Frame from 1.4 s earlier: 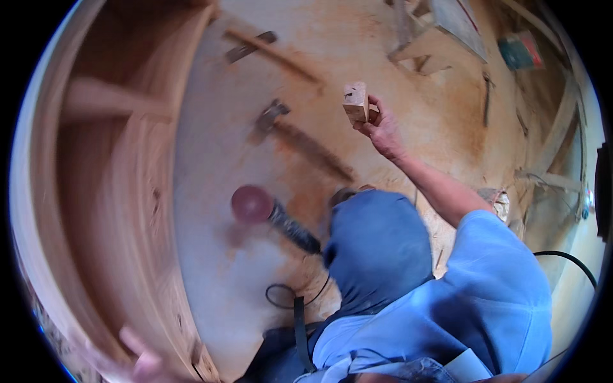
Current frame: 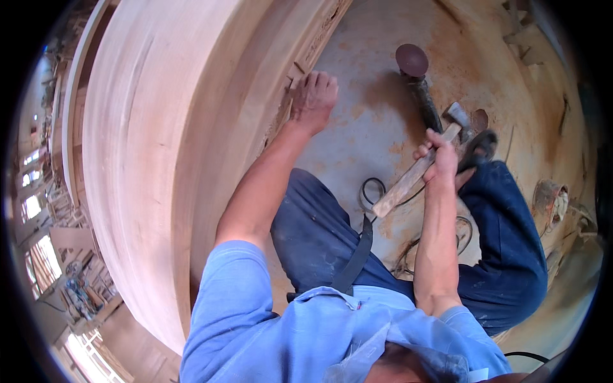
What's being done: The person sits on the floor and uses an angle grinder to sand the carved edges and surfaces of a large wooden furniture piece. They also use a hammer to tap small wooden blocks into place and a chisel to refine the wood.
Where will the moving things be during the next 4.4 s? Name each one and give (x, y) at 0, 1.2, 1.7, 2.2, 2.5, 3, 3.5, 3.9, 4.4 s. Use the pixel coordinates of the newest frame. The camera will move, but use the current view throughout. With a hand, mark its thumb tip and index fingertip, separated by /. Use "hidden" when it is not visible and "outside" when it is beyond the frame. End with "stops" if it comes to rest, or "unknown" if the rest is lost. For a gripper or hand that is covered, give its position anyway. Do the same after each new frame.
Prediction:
hammer with wooden handle: (424, 163) (349, 172) (337, 171) (354, 178) (325, 180) (331, 173) (393, 173) (346, 188) (331, 181)
left hand: (327, 98)/(333, 88) (320, 102)/(327, 99) (320, 103)/(326, 100) (319, 101)/(327, 97) stops
right hand: (429, 130)/(430, 135) (358, 143)/(357, 146) (347, 142)/(347, 146) (370, 143)/(372, 146) (340, 145)/(340, 144) (355, 140)/(356, 144) (413, 143)/(414, 147) (360, 153)/(363, 157) (342, 146)/(348, 148)

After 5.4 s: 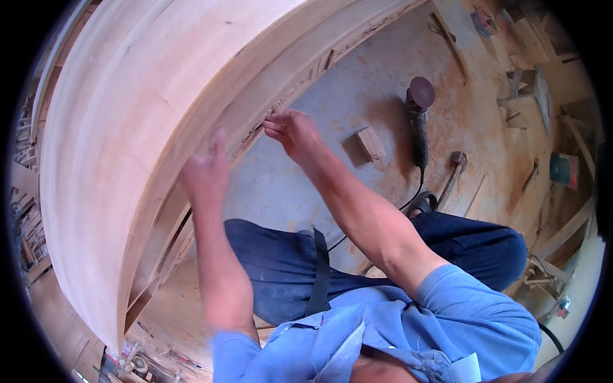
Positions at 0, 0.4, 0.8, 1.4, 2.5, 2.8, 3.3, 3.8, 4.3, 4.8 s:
large wooden cabinet: (206, 101) (206, 101) (206, 101) (206, 101) (205, 103) (198, 114) (173, 95) (192, 107) (167, 117) (158, 100)
left hand: (226, 133)/(207, 125) (198, 176)/(184, 164) (145, 249)/(120, 249) (128, 199)/(104, 183) (102, 178)/(84, 172) (86, 156)/(68, 141) (82, 149)/(70, 136) (87, 141)/(82, 153) (78, 149)/(68, 148) (74, 158)/(65, 149)
right hand: (275, 118)/(273, 115) (265, 133)/(265, 122) (259, 131)/(260, 125) (263, 139)/(263, 141) unknown

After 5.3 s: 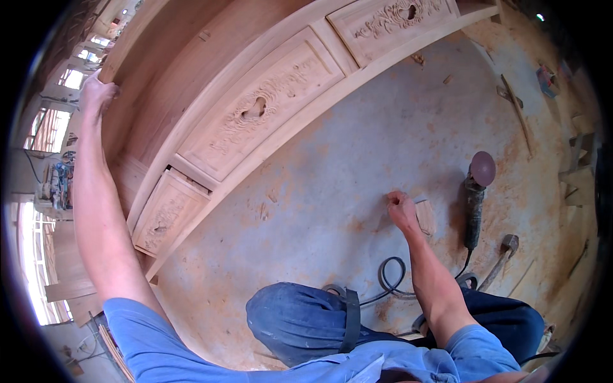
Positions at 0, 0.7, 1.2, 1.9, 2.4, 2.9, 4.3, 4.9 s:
hammer with wooden handle: (499, 265) (499, 265) (499, 265) (509, 254) (532, 203) (411, 79) (463, 258) (463, 258)
wide carved wooden drawer: (256, 109) (256, 109) (256, 109) (268, 120) (303, 175) (304, 174) (261, 106) (261, 106)
large wooden cabinet: (201, 67) (187, 68) outside outside outside outside outside (206, 57)
left hand: (112, 88)/(110, 74) (105, 102)/(98, 73) (97, 116)/(86, 87) (231, 124)/(243, 127) (271, 157)/(275, 165) (273, 166)/(281, 170) (76, 144)/(65, 101) (84, 117)/(85, 85)
right hand: (391, 203)/(389, 196) (364, 189)/(365, 183) (490, 92)/(481, 86) (495, 260)/(492, 269) (520, 213)/(523, 214) (440, 96)/(435, 89) unknown

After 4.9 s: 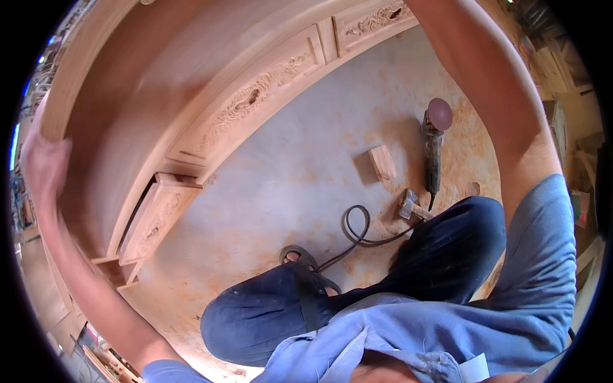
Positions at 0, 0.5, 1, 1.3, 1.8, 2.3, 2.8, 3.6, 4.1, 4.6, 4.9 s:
wide carved wooden drawer: (253, 97) (253, 97) (253, 97) (253, 97) (253, 97) (253, 97) (253, 97) (248, 100) (248, 110) (266, 138) (250, 111)
large wooden cabinet: (187, 57) (170, 57) (188, 65) (188, 67) (186, 63) (167, 57) (148, 60) (180, 50) (182, 56) stops
left hand: (62, 134)/(57, 100) (65, 114)/(63, 87) (72, 110)/(58, 95) (74, 109)/(62, 98) (66, 105)/(60, 94) (60, 111)/(58, 94) (56, 129)/(53, 115) (56, 151)/(48, 112) (62, 168)/(51, 120) (68, 160)/(59, 108) (69, 164)/(61, 109)

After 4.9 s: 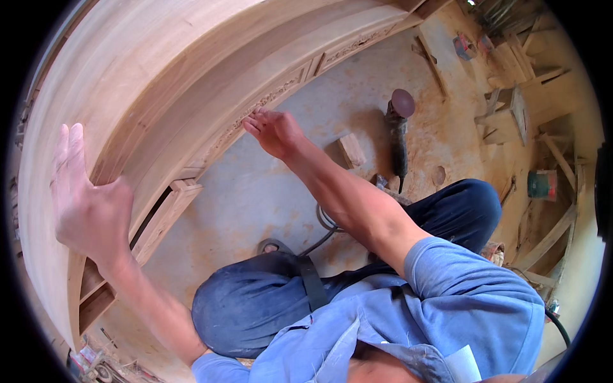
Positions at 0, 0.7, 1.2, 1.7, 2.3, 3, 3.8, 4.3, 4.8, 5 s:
hammer with wooden handle: (388, 189) (388, 189) (388, 189) (388, 189) (388, 189) (388, 189) (388, 189) (388, 189) (388, 189) (368, 192)
angle grinder with sanding disc: (398, 136) (398, 136) (398, 136) (398, 136) (398, 136) (398, 136) (398, 136) (398, 136) (311, 148) (285, 221)
small carved wooden drawer: (165, 218) (165, 218) (165, 218) (165, 218) (157, 225) (154, 230) stops
left hand: (89, 182)/(79, 124) (85, 176)/(73, 132) (87, 180)/(71, 136) (151, 242)/(124, 254) (154, 229)/(158, 221) (161, 244)/(165, 236) (366, 345)/(365, 341) (336, 380)/(330, 377) (208, 379)/(201, 363) (282, 263)/(285, 252)
right hand: (257, 114)/(253, 109) (337, 67)/(335, 59) (300, 93)/(295, 76) (258, 152)/(251, 128) (271, 39)/(244, 13) (412, 91)/(406, 84) (387, 146)/(384, 132) (382, 131)/(373, 116) (356, 166)/(327, 158) (322, 244)/(297, 240)

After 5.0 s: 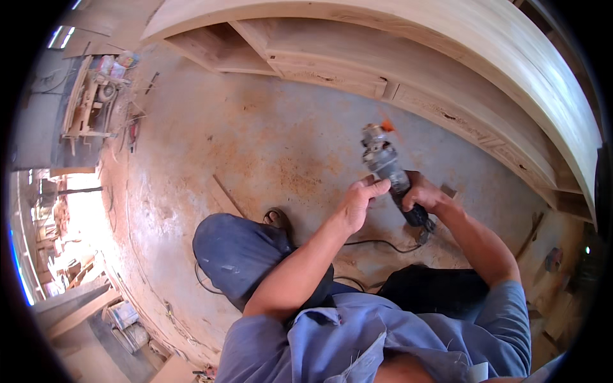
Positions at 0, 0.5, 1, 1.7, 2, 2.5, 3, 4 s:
hammer with wooden handle: (427, 237) (399, 202) (401, 214) (453, 248) (448, 184) stops
angle grinder with sanding disc: (394, 177) (314, 131) (267, 113) (303, 146) (329, 152) (326, 153) (341, 156) (393, 174)
small carved wooden drawer: (328, 78) (328, 78) (328, 78) (328, 78) (328, 78) (328, 78) (328, 78) (316, 109)
left hand: (383, 180)/(386, 182) (333, 131)/(329, 127) (277, 104)/(279, 102) (295, 117)/(298, 116) (342, 152)/(339, 154) (322, 135)/(336, 154) (319, 133)/(336, 150) (319, 109)/(312, 112)
right hand: (406, 207)/(393, 189) (378, 226)/(377, 211) (396, 232)/(395, 217) (456, 246)/(466, 248) (338, 193)/(359, 170) (311, 182)/(318, 168) (322, 181)/(329, 167) (364, 189)/(373, 182)

